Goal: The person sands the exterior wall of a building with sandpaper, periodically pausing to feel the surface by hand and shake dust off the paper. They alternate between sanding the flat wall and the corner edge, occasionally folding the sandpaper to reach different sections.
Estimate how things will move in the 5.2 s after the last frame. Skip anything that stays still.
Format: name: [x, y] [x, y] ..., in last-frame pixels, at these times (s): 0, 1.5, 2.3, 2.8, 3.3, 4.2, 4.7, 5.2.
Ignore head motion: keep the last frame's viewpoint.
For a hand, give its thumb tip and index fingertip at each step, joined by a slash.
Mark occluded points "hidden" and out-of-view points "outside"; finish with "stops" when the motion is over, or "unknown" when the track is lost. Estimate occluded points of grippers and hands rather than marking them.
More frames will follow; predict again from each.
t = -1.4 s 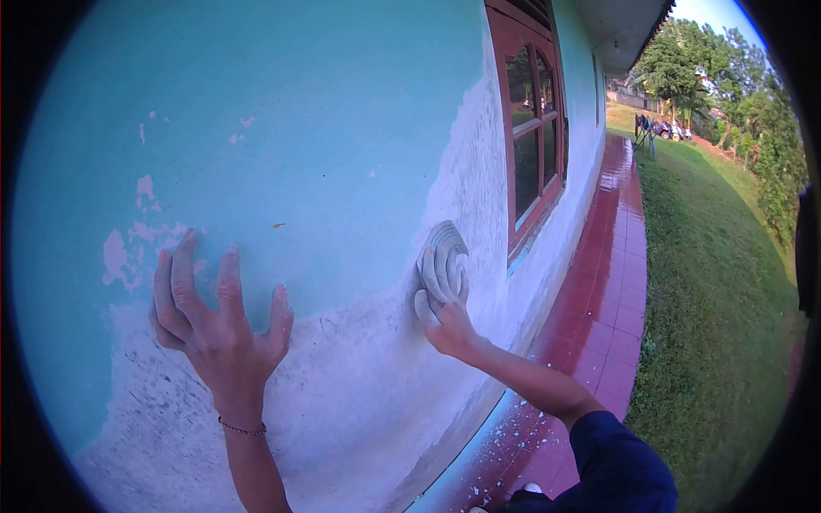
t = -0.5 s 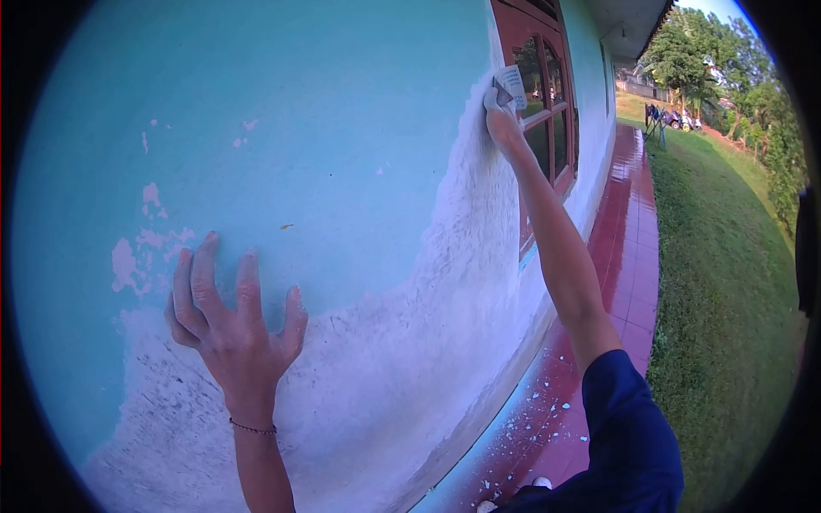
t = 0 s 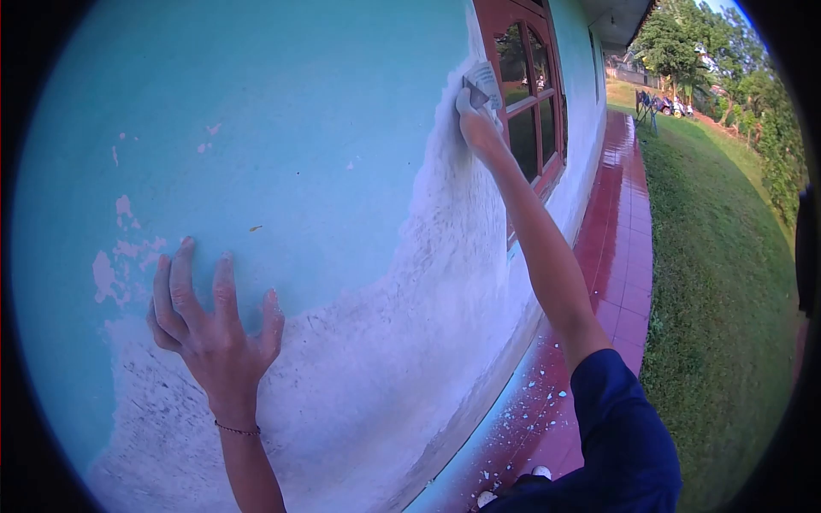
folded gray sandpaper: [480, 88] [458, 139] [482, 16] stops
right hand: [457, 104]/[459, 103] [434, 162]/[445, 125] [463, 24]/[468, 20] [465, 29]/[469, 24] [464, 37]/[469, 33] [454, 40]/[463, 33] [461, 36]/[464, 30] [462, 34]/[464, 32]

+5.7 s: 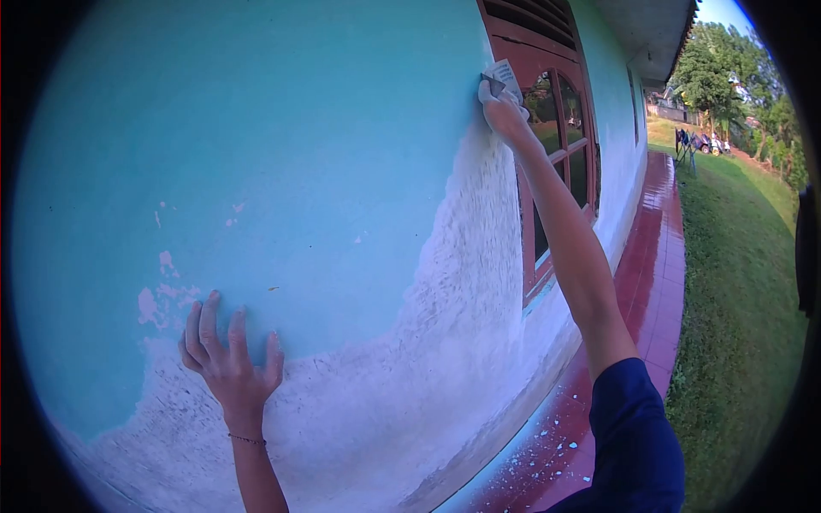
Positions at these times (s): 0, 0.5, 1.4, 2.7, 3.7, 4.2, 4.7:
folded gray sandpaper: [500, 82] [503, 87] [502, 87] [553, 436] [618, 416] [518, 444] [509, 447]
left hand: [263, 335]/[239, 311] [262, 333]/[239, 313] [260, 332]/[239, 310] [262, 344]/[240, 314] [543, 439]/[546, 435] [504, 438]/[498, 446] [488, 445]/[486, 450]
right hand: [478, 106]/[485, 94] [481, 110]/[486, 99] [477, 114]/[478, 109] [542, 412]/[540, 406] [641, 397]/[617, 397] [526, 436]/[519, 432] [509, 442]/[503, 438]

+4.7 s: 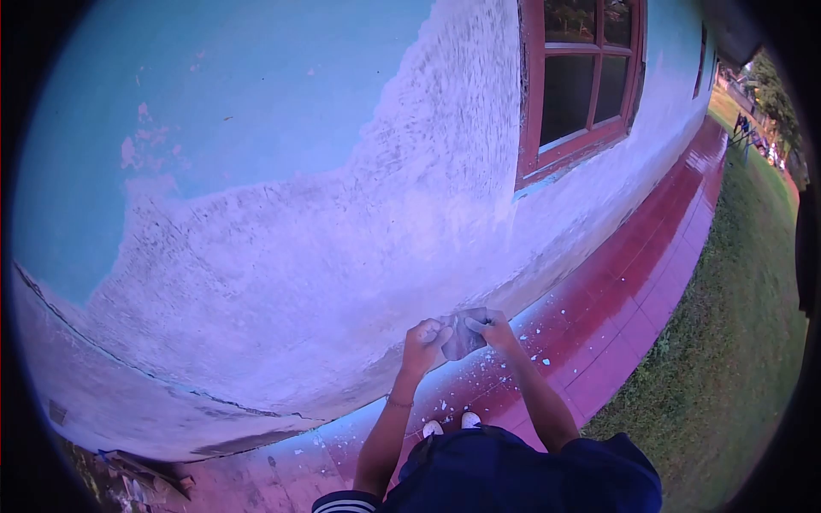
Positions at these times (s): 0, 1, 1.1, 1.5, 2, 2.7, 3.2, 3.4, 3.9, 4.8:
folded gray sandpaper: [462, 332] [450, 349] [470, 347] [498, 355] [483, 349] [487, 348] [485, 355] [488, 359] [444, 377] [410, 407]
left hand: [442, 323]/[440, 327] [386, 321]/[371, 307] [343, 298]/[307, 276] [223, 214]/[175, 197] [184, 166]/[135, 148] [127, 166]/[92, 149] [126, 197]/[98, 179] [153, 187]/[111, 172] [141, 203]/[110, 175] [169, 238]/[125, 214]
right hand: [462, 326]/[458, 320] [461, 341]/[456, 337] [472, 338]/[468, 332] [515, 339]/[503, 337] [501, 333]/[490, 331] [503, 330]/[492, 332] [492, 331]/[485, 337] [489, 333]/[483, 341] [456, 361]/[453, 369] [422, 392]/[414, 390]

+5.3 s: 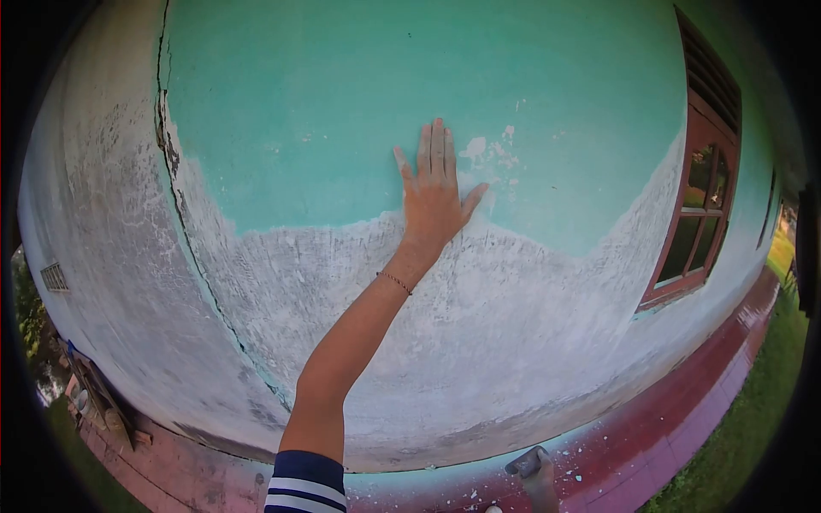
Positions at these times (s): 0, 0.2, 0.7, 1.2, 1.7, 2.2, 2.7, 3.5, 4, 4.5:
folded gray sandpaper: [523, 463] [522, 467] [532, 466] [536, 461] [534, 459] [544, 465] [553, 467] [549, 460] [538, 475] [531, 461]
left hand: [484, 186]/[448, 134] [491, 235]/[461, 184] [490, 228]/[454, 180] [495, 205]/[455, 154] [499, 173]/[458, 120] [502, 173]/[467, 121] [502, 217]/[467, 168] [469, 170]/[472, 129] [434, 336]/[446, 310] [351, 356]/[332, 335]
right hand: [542, 451]/[534, 447] [540, 456]/[532, 452] [550, 455]/[541, 452] [553, 451]/[544, 447] [550, 448]/[541, 446] [559, 453]/[551, 449] [570, 454]/[560, 451] [565, 449]/[556, 444] [555, 464]/[546, 459] [547, 450]/[537, 445]

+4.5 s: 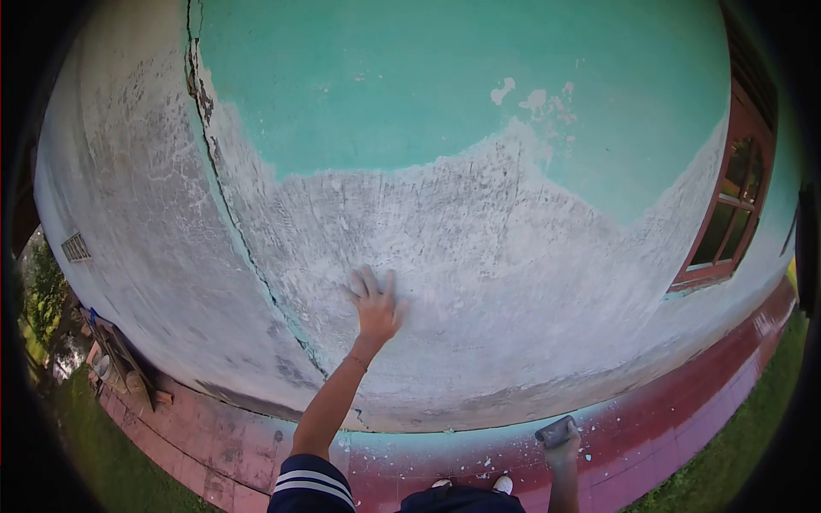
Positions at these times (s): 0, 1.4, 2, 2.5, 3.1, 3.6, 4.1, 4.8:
folded gray sandpaper: [555, 432] [525, 463] [532, 453] [543, 444] [581, 395] [654, 238] [654, 236] [661, 220]
left hand: [390, 310]/[372, 287] [390, 266]/[373, 238] [327, 224]/[309, 197] [354, 215]/[318, 189] [391, 211]/[368, 175] [457, 194]/[456, 164] [453, 188]/[452, 162] [450, 187]/[448, 161]
right hand: [572, 423]/[563, 416] [536, 448]/[532, 455] [541, 438]/[537, 438] [558, 431]/[552, 436] [600, 389]/[592, 382] [641, 245]/[659, 236] [634, 229]/[660, 225] [635, 216]/[657, 206]

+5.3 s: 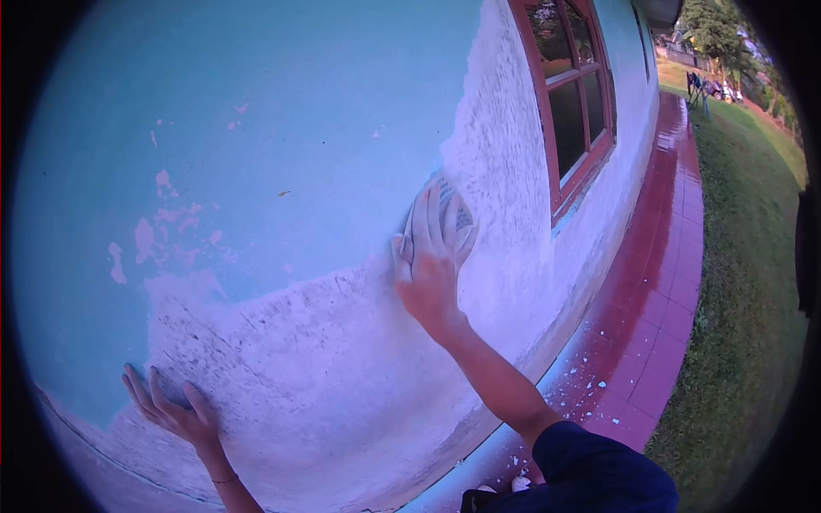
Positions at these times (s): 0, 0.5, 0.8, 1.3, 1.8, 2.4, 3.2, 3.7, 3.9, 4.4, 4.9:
folded gray sandpaper: [439, 223] [433, 236] [468, 148] [476, 130] [453, 161] [410, 255] [457, 95] [468, 74] [451, 127] [441, 137] [436, 149]
right hand: [399, 242]/[424, 198] [392, 251]/[416, 203] [422, 174]/[452, 132] [432, 147]/[457, 113] [402, 194]/[431, 145] [377, 269]/[396, 217] [422, 107]/[441, 78] [439, 82]/[451, 63] [423, 138]/[433, 104] [420, 144]/[429, 105] [409, 150]/[418, 108]

